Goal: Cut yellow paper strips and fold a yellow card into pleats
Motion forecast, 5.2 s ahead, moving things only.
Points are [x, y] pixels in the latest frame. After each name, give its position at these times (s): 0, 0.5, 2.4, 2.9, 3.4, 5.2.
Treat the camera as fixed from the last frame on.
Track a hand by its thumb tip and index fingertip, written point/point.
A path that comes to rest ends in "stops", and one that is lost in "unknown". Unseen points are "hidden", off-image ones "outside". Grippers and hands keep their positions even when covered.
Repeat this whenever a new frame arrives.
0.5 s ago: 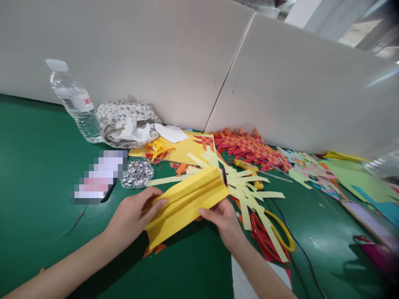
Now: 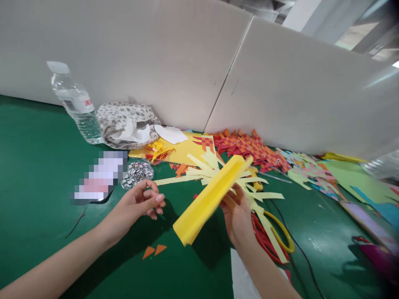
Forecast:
yellow pleated card: [211, 198] [215, 233] [161, 179] [147, 178] [152, 195] [175, 187]
pink craft knife: [224, 178] [224, 178] [224, 178] [224, 178] [225, 186] hidden
left hand: [165, 195]/[157, 195] [167, 199]/[170, 193] [133, 173]/[137, 168] [167, 202]/[167, 196] outside/[185, 297] unknown
right hand: [223, 191]/[228, 183] [203, 201]/[209, 187] [228, 188]/[224, 195] [198, 202]/[197, 189] [225, 190]/[222, 179] [223, 186]/[218, 178]

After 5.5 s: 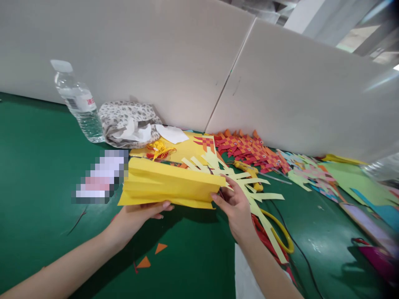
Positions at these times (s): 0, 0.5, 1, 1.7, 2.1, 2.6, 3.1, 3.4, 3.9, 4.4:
yellow pleated card: [173, 185] [190, 181] [188, 190] [191, 196] [188, 190] [188, 189] [190, 193] stops
pink craft knife: [226, 191] [235, 181] [220, 188] [199, 202] [235, 177] [238, 202] [199, 214] [197, 212] [195, 205] [204, 202]
left hand: [170, 201]/[168, 196] [161, 190]/[160, 179] [166, 206]/[164, 191] [167, 212]/[158, 200] [165, 206]/[150, 202] [165, 206]/[150, 205] [167, 206]/[155, 203] [164, 206]/[153, 207] [164, 210]/[154, 216] [165, 209]/[153, 217]
right hand: [214, 193]/[222, 175] [228, 186]/[243, 172] [218, 197]/[221, 184] [199, 208]/[194, 195] [229, 192]/[228, 185] [222, 192]/[237, 190] [186, 216]/[190, 211] [188, 208]/[192, 210] [185, 205]/[192, 203] [197, 202]/[202, 199]

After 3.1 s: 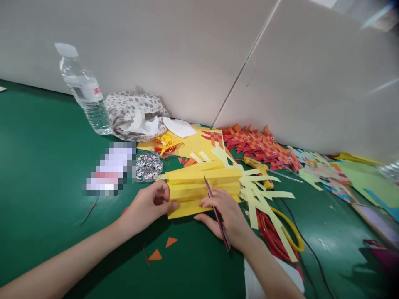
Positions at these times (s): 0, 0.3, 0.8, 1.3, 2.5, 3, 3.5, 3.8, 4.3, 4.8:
pink craft knife: [218, 214] [213, 212] [210, 205] [218, 201] [206, 230] [220, 232] [229, 233] [237, 230] [252, 220] [246, 224]
left hand: [179, 203]/[166, 200] [176, 203]/[164, 203] [175, 206]/[165, 212] [175, 206]/[164, 212] [174, 206]/[163, 212] [175, 206]/[164, 213] [175, 206]/[164, 214] [176, 206]/[164, 213] [175, 207]/[163, 214] [164, 200]/[159, 204]
right hand: [198, 213]/[202, 209] [200, 205]/[204, 207] [197, 202]/[203, 200] [208, 200]/[213, 197] [203, 221]/[192, 217] [219, 223]/[203, 215] [226, 223]/[213, 217] [232, 220]/[222, 208] [241, 210]/[243, 211] [228, 220]/[237, 217]

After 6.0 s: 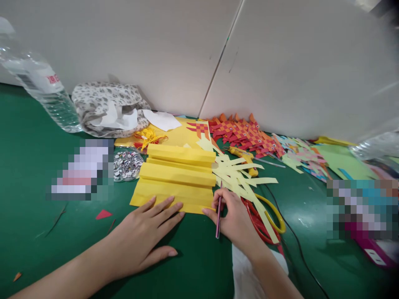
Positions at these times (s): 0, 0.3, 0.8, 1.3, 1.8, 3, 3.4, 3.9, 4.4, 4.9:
yellow pleated card: [177, 179] [177, 179] [178, 179] [178, 178] [178, 179] [188, 176] stops
pink craft knife: [219, 213] [213, 208] [227, 204] [206, 234] [208, 240] [188, 203] [190, 208] [186, 191] [186, 188] [181, 186]
left hand: [175, 253]/[187, 217] [175, 253]/[188, 212] [176, 251]/[188, 212] [176, 251]/[188, 211] [128, 248]/[142, 209] [147, 196]/[149, 204] [149, 204]/[156, 201] stops
right hand: [206, 208]/[215, 205] [199, 208]/[211, 200] [215, 207]/[225, 197] [204, 226]/[196, 231] [205, 228]/[197, 234] [190, 199]/[182, 206] [183, 205]/[185, 205] [170, 185]/[163, 185] [166, 186]/[177, 191] [166, 184]/[173, 188]

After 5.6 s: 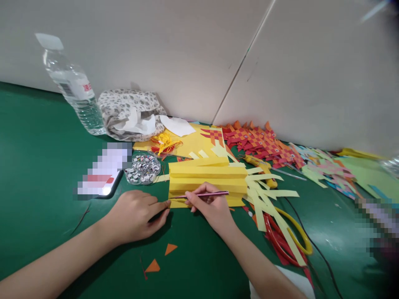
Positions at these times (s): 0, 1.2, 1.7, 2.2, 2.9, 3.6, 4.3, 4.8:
pink craft knife: [202, 195] [211, 195] [204, 196] [203, 196] [216, 195] [211, 198] [218, 195] [204, 197]
left hand: [166, 210]/[169, 206] [165, 209]/[167, 206] [166, 209]/[167, 207] [166, 209]/[167, 207] [165, 205]/[164, 208] [168, 202]/[162, 195] [165, 199]/[160, 197] [165, 199]/[161, 197]
right hand: [187, 193]/[194, 197] [195, 191]/[203, 197] [188, 195]/[196, 198] [189, 194]/[196, 198] [201, 190]/[209, 196] [195, 196]/[202, 200] [203, 190]/[211, 198] [189, 194]/[196, 199]

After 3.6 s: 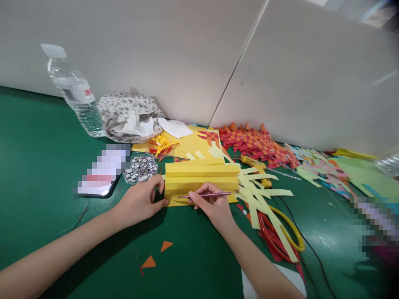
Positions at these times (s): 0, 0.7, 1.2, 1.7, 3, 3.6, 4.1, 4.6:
pink craft knife: [204, 195] [211, 193] [198, 194] [201, 194] [196, 197] stops
right hand: [190, 193]/[197, 197] [197, 188]/[205, 195] [184, 191]/[191, 197] [188, 190]/[196, 197] [182, 195]/[188, 200] stops

